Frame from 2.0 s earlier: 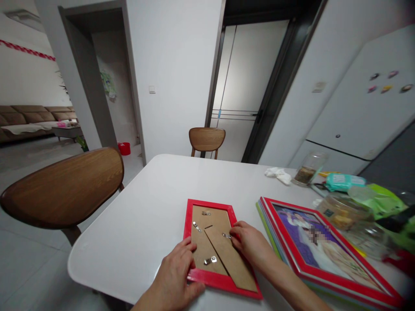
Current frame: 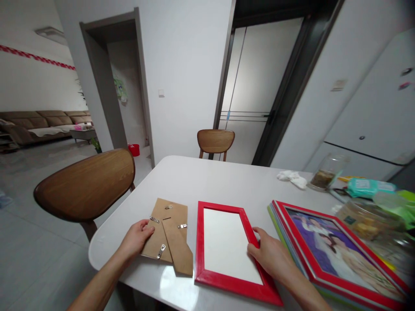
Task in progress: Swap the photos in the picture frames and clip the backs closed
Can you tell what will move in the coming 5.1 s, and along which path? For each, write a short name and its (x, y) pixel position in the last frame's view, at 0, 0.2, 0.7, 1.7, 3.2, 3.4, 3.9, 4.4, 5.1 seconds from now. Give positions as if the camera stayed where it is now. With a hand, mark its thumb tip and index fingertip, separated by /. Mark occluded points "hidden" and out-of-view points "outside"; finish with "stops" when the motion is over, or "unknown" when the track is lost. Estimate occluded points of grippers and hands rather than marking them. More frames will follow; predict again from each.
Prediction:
red picture frame: (230, 247) (231, 247) (240, 241) (235, 245) (237, 246) (237, 246) (237, 246) (237, 246) (234, 243)
wedding photo with red dress: (228, 244) (229, 244) (231, 230) (204, 235) (235, 230) (241, 241) (234, 239) (236, 239) (231, 240)
left hand: (156, 227)/(157, 225) (155, 228)/(154, 220) (247, 279)/(233, 227) (180, 241)/(181, 230) (224, 252)/(216, 222) (217, 259)/(218, 232) (219, 267)/(218, 241) stops
right hand: (253, 241)/(251, 227) (254, 241)/(253, 227) (251, 228)/(248, 224) (256, 243)/(256, 234) (244, 224)/(239, 214) (254, 231)/(247, 218) (249, 227)/(242, 219) (248, 227)/(245, 218) (246, 232)/(248, 231)

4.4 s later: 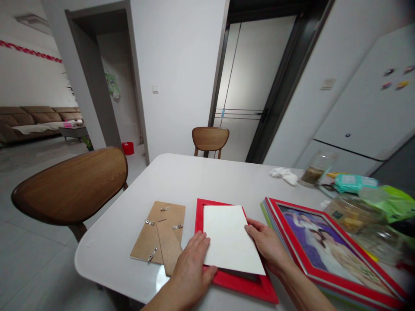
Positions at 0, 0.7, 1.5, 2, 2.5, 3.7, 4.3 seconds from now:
brown backing board with clips: (160, 233) (160, 233) (160, 238) (152, 278) (195, 269) (231, 239) (232, 235)
left hand: (211, 269)/(211, 240) (210, 270)/(211, 242) (142, 233)/(139, 228) (121, 300)/outside (183, 282)/(188, 257) (221, 274)/(217, 247) (206, 258)/(213, 242)
right hand: (242, 226)/(238, 216) (240, 231)/(242, 229) (174, 264)/(172, 237) (177, 305)/(167, 291) (214, 304)/(207, 263) (248, 258)/(243, 244) (250, 251)/(245, 242)

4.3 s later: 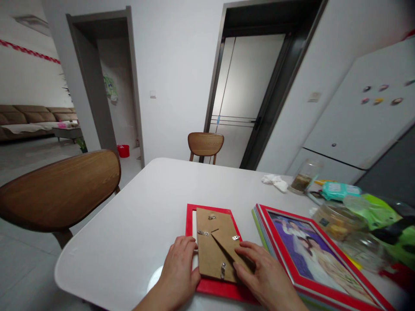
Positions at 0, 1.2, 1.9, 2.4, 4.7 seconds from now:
red picture frame: (217, 248) (208, 241) (212, 243) (211, 251) (288, 246)
brown backing board with clips: (219, 244) (208, 238) (210, 242) (210, 249) hidden
left hand: (194, 267)/(202, 250) (199, 283)/(202, 274) (197, 288)/(201, 275) (198, 300)/(201, 287) (226, 264)/(212, 222)
right hand: (238, 260)/(234, 250) (211, 280)/(202, 265) (227, 238)/(221, 238) (204, 237)/(199, 237) (255, 237)/(240, 226)

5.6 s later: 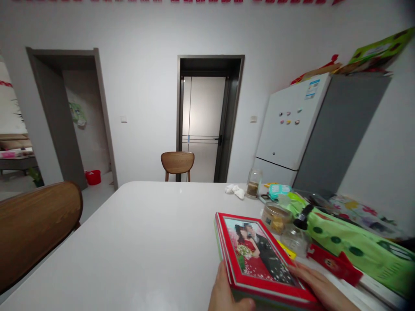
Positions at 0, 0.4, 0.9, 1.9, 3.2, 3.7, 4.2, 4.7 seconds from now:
red picture frame: (255, 252) (171, 217) (159, 211) (159, 211) (168, 279) (170, 293) stops
brown backing board with clips: hidden hidden hidden hidden (168, 284) (169, 295) stops
wedding photo with red dress: (255, 251) (167, 215) (155, 209) (155, 209) hidden hidden hidden hidden
stack of frames topped by a purple photo: (250, 272) (178, 236) (169, 216) stops
left hand: (246, 306)/(234, 258) (160, 246)/(164, 226) (146, 235)/(144, 220) (151, 188)/(164, 219) (161, 284)/(163, 240) (149, 304)/(149, 259) (142, 302)/(143, 266) (142, 305)/(145, 266)
right hand: (289, 263)/(282, 262) (196, 223)/(189, 223) unknown

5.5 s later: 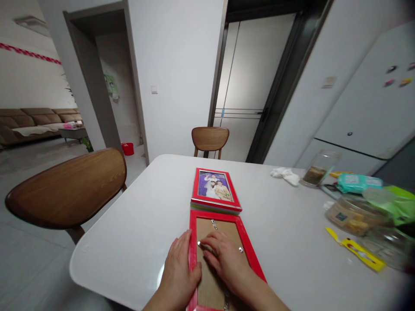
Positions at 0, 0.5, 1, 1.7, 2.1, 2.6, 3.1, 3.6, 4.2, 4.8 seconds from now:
red picture frame: (222, 258) (224, 259) (227, 260) (229, 266) (235, 277) (232, 266) (244, 262) (253, 261) (255, 266) (265, 264)
brown backing board with clips: (222, 259) (225, 260) (227, 263) (233, 276) (224, 279) (167, 262) stops
wedding photo with red dress: hidden hidden hidden hidden hidden (230, 267) (244, 260) (249, 262) (221, 252) (203, 262)
left hand: (193, 263)/(192, 233) (194, 263)/(192, 233) (196, 265)/(195, 234) (202, 263)/(197, 236) (198, 245)/(197, 250) (151, 238)/(149, 230) (271, 303)/(244, 242) (239, 273)/(224, 229) (214, 251)/(205, 210) (179, 252)/(166, 234)
right hand: (211, 253)/(203, 254) (225, 293)/(215, 283) (219, 228)/(214, 226) (235, 274)/(227, 253) (228, 261)/(223, 240) (260, 258)/(256, 238) (271, 249)/(264, 226) (271, 248)/(270, 232) (275, 252)/(276, 234) (294, 255)/(292, 247)

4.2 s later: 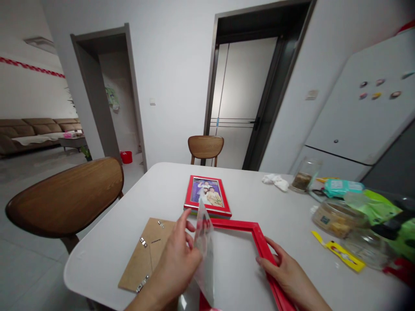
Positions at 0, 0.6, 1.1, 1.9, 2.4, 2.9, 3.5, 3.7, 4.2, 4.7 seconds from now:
red picture frame: (240, 266) (252, 266) (252, 267) (253, 273) (253, 271) (253, 271) (253, 271) (253, 272) (245, 273) (238, 270)
wedding photo with red dress: (205, 251) (192, 264) (194, 268) (192, 270) (189, 255) (240, 266) (258, 274) (254, 274) (244, 274) (236, 269)
left hand: (198, 250)/(192, 213) (169, 254)/(158, 238) (176, 281)/(178, 255) (179, 247)/(177, 234) (178, 234)/(177, 230) (240, 275)/(238, 271) outside/(238, 285) outside/(237, 288) outside/(230, 310) (225, 305)/(228, 309)
right hand: (257, 252)/(261, 236) (277, 256)/(278, 249) (276, 258)/(278, 249) (280, 264)/(278, 254) (256, 257)/(248, 246) (243, 248)/(229, 252) (269, 249)/(258, 238) (266, 250)/(254, 237) (252, 249)/(254, 237) (254, 263)/(251, 248)

